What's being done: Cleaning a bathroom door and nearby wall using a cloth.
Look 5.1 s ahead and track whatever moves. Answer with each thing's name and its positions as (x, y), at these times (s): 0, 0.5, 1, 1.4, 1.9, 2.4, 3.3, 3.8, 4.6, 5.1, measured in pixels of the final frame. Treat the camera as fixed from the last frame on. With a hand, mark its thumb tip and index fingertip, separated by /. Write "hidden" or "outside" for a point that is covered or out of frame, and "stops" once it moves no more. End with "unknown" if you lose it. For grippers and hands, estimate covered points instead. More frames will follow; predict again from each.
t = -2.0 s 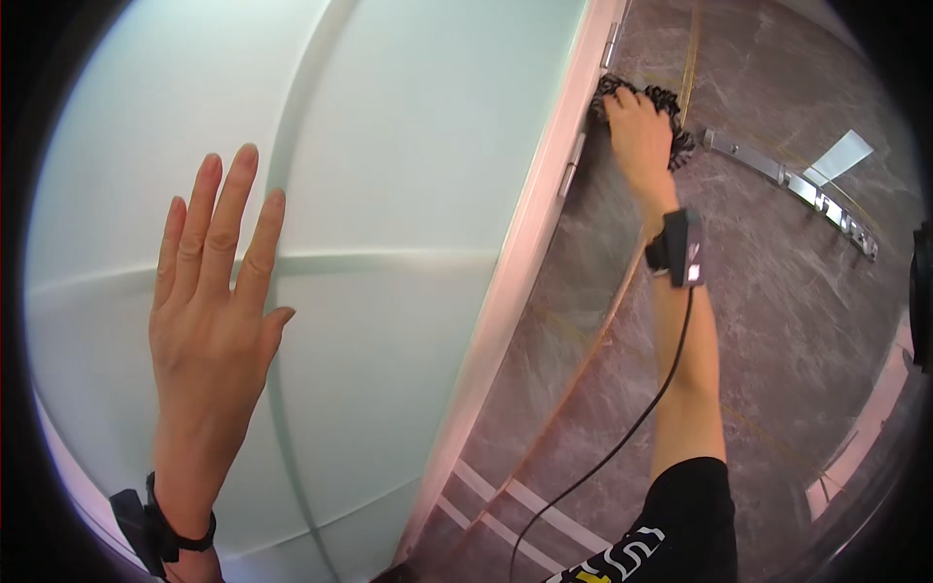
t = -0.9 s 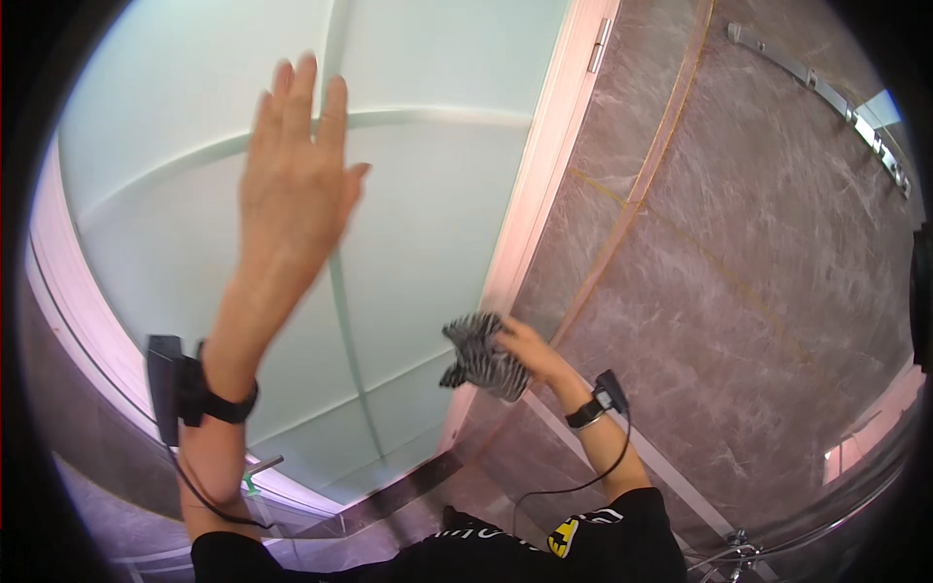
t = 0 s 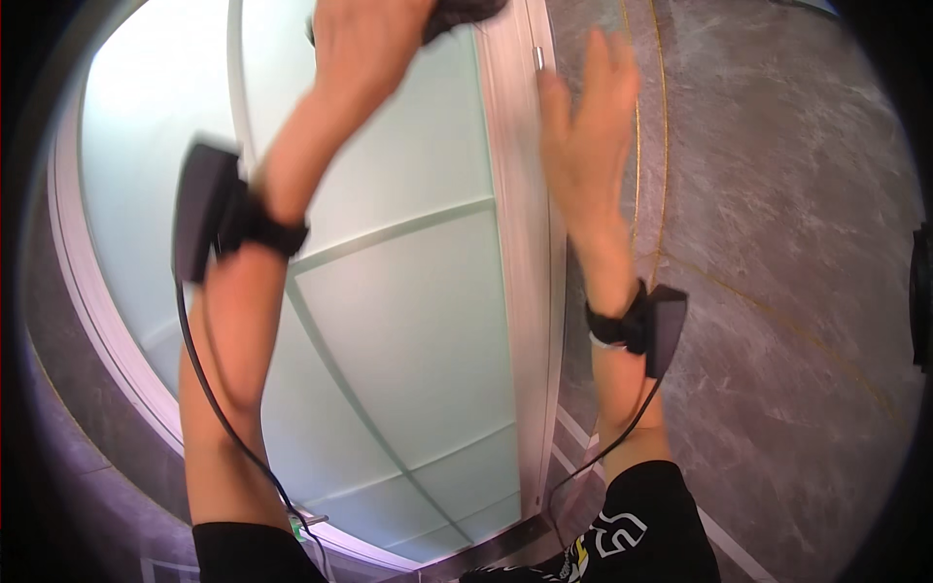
black and gray striped cloth: (437, 15) (490, 348) outside outside (514, 145) (449, 116) outside (421, 245) outside (450, 53)
left hand: (433, 33)/outside (509, 358)/(525, 341) outside (526, 15)/(526, 8) (533, 178)/(530, 163) (461, 136)/(488, 120) outside (431, 270)/(453, 256) outside (400, 74)/(423, 61)
right hand: (542, 86)/(594, 33) (633, 173)/(632, 152) (620, 189)/(622, 178) (586, 209)/(585, 193) (595, 217)/(600, 199) (613, 228)/(612, 213) (529, 232)/(525, 222) (469, 244)/(480, 191) outside (486, 60)/(474, 31)

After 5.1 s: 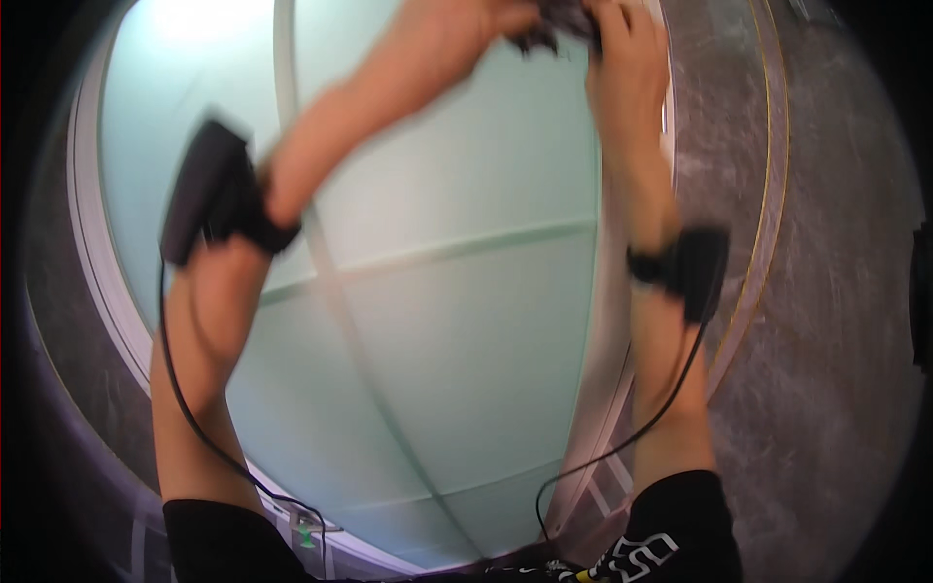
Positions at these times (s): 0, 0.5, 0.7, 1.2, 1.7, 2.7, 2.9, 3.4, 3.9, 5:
black and gray striped cloth: (551, 23) (539, 402) (466, 112) (393, 429) (315, 395) (162, 292) (275, 467) (124, 330) (280, 499) (295, 502)
left hand: (487, 39)/(517, 28) (500, 425)/(513, 414) (429, 161)/(456, 135) (371, 447)/(375, 427) (205, 135)/(224, 104) (171, 351)/(166, 316) (279, 492)/(272, 473) (132, 357)/(124, 324) (304, 530)/(291, 510) (304, 522)/(305, 519)
right hand: (593, 41)/(581, 3) (563, 410)/(564, 390) (552, 154)/(528, 104) (407, 431)/(406, 424) (252, 69)/(231, 40) (185, 299)/(160, 281) (295, 466)/(270, 455) (121, 310)/(100, 297) (293, 514)/(271, 506) (326, 515)/(308, 498)

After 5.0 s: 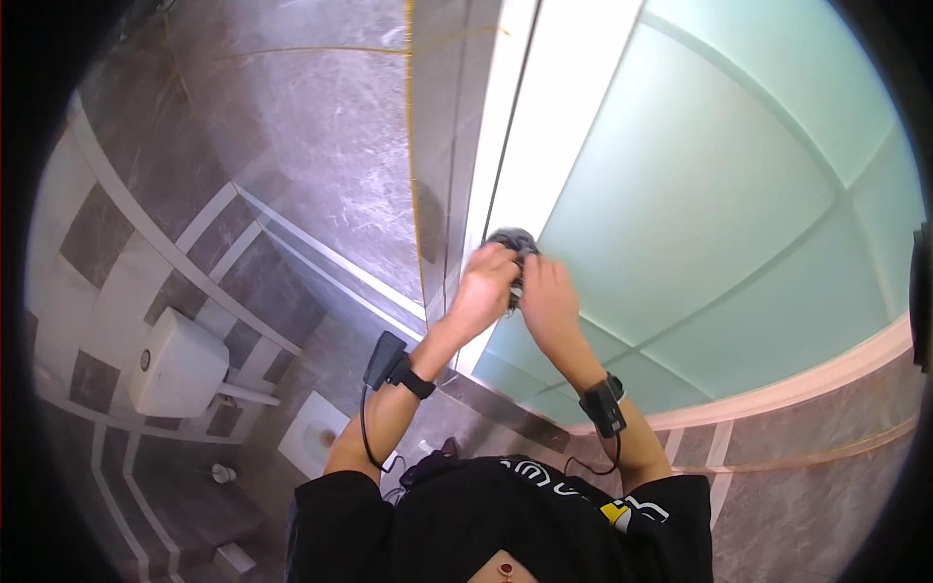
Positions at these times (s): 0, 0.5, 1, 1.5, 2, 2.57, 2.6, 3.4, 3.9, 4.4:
black and gray striped cloth: (513, 257) (492, 261) (504, 275) (537, 343) (547, 327) (487, 298) (490, 300) (554, 321) (500, 292) (575, 371)
left hand: (508, 282)/(516, 280) (490, 297)/(489, 264) (519, 313)/(522, 303) (537, 359)/(527, 328) (535, 366)/(531, 346) (496, 299)/(487, 299) (498, 301)/(487, 298) (563, 362)/(550, 344) (526, 327)/(511, 323) (574, 383)/(563, 380)
right hand: (529, 289)/(529, 262) (516, 281)/(507, 251) (532, 304)/(527, 282) (570, 357)/(558, 334) (587, 293)/(589, 291) (506, 274)/(501, 243) (507, 278)/(504, 246) (572, 318)/(569, 301) (509, 292)/(524, 294) (577, 355)/(582, 361)

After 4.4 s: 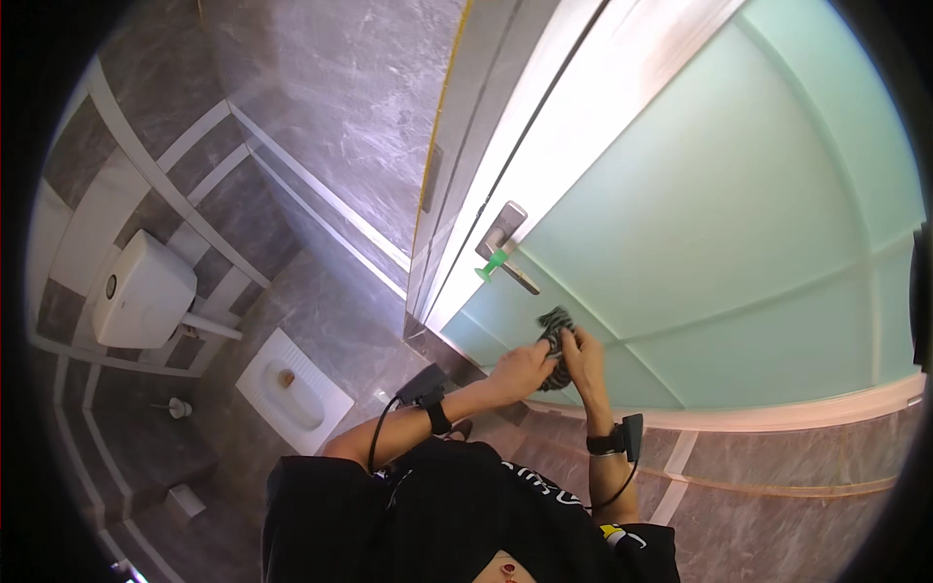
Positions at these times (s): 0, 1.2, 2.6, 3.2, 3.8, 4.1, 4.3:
black and gray striped cloth: (555, 350) (512, 289) (502, 290) (483, 265) (493, 285) (491, 278) (504, 261)
left hand: (553, 362)/(541, 357) (519, 309)/(515, 306) (471, 270)/(486, 264) (461, 253)/(472, 254) (478, 248)/(482, 250) (461, 243)/(461, 248) (471, 233)/(470, 234)
right hand: (560, 334)/(563, 341) (517, 274)/(524, 276) (521, 262)/(517, 244) (512, 259)/(508, 236) (514, 249)/(506, 243) (505, 252)/(496, 251) (526, 250)/(520, 241)

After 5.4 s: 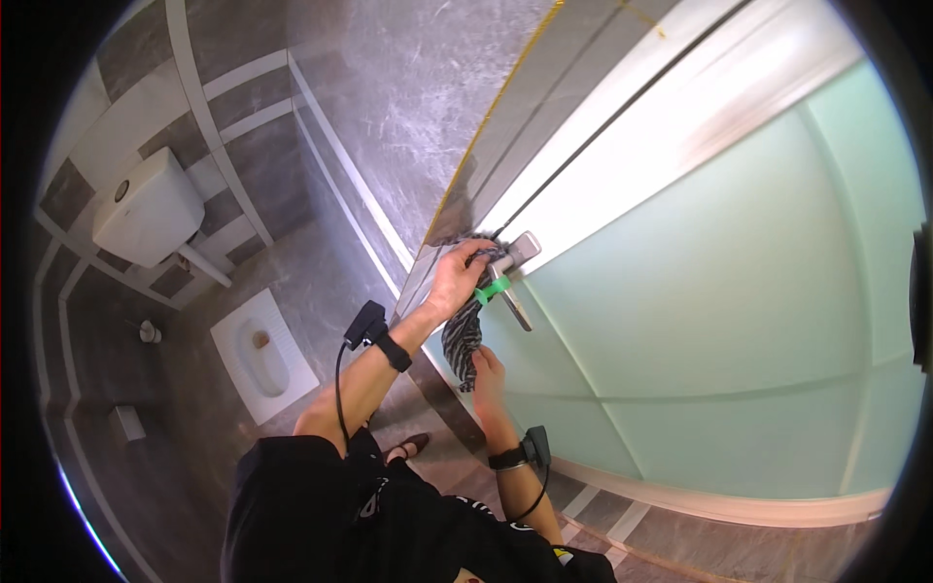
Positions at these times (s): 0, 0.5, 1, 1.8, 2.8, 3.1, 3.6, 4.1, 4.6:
black and gray striped cloth: (464, 324) (485, 322) (471, 320) (455, 303) (441, 308) (451, 319) (459, 327) (506, 282) (462, 301)
left hand: (484, 258)/(489, 246) (488, 269)/(490, 254) (469, 280)/(474, 265) (488, 258)/(496, 228) (461, 288)/(466, 249) (476, 272)/(483, 253) (470, 265)/(481, 254) (483, 249)/(492, 232) (454, 264)/(463, 258)
right hand: (474, 350)/(468, 342) (505, 351)/(499, 345) (484, 353)/(475, 350) (445, 367)/(439, 365) (452, 369)/(445, 365) (452, 371)/(443, 369) (493, 354)/(488, 348) (554, 289)/(540, 281) (493, 307)/(484, 301)

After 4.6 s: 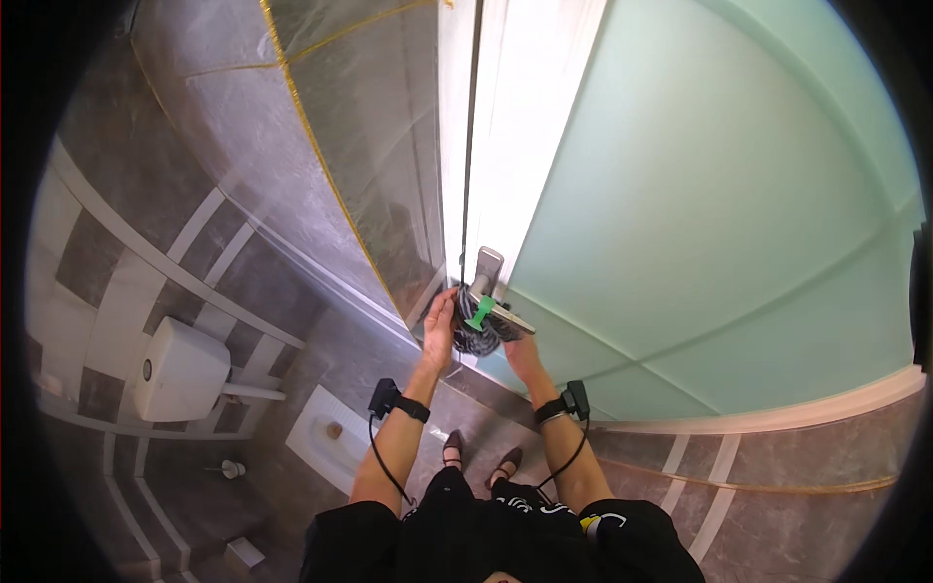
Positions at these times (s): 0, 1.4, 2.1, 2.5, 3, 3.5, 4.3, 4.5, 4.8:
black and gray striped cloth: (478, 326) (469, 313) (478, 327) (465, 310) (466, 316) (466, 325) (483, 332) (486, 327) (498, 323)
left hand: (452, 300)/(459, 290) (444, 305)/(443, 282) (440, 314)/(439, 291) (443, 312)/(442, 289) (437, 310)/(435, 283) (438, 325)/(435, 303) (458, 321)/(458, 304) (467, 310)/(467, 295) (471, 297)/(474, 283)
right hand: (509, 317)/(499, 316) (476, 314)/(478, 307) (501, 329)/(500, 323) (471, 312)/(471, 304) (480, 329)/(481, 324) (477, 338)/(478, 325) (504, 334)/(501, 331) (508, 326)/(508, 328) (525, 324)/(525, 323)

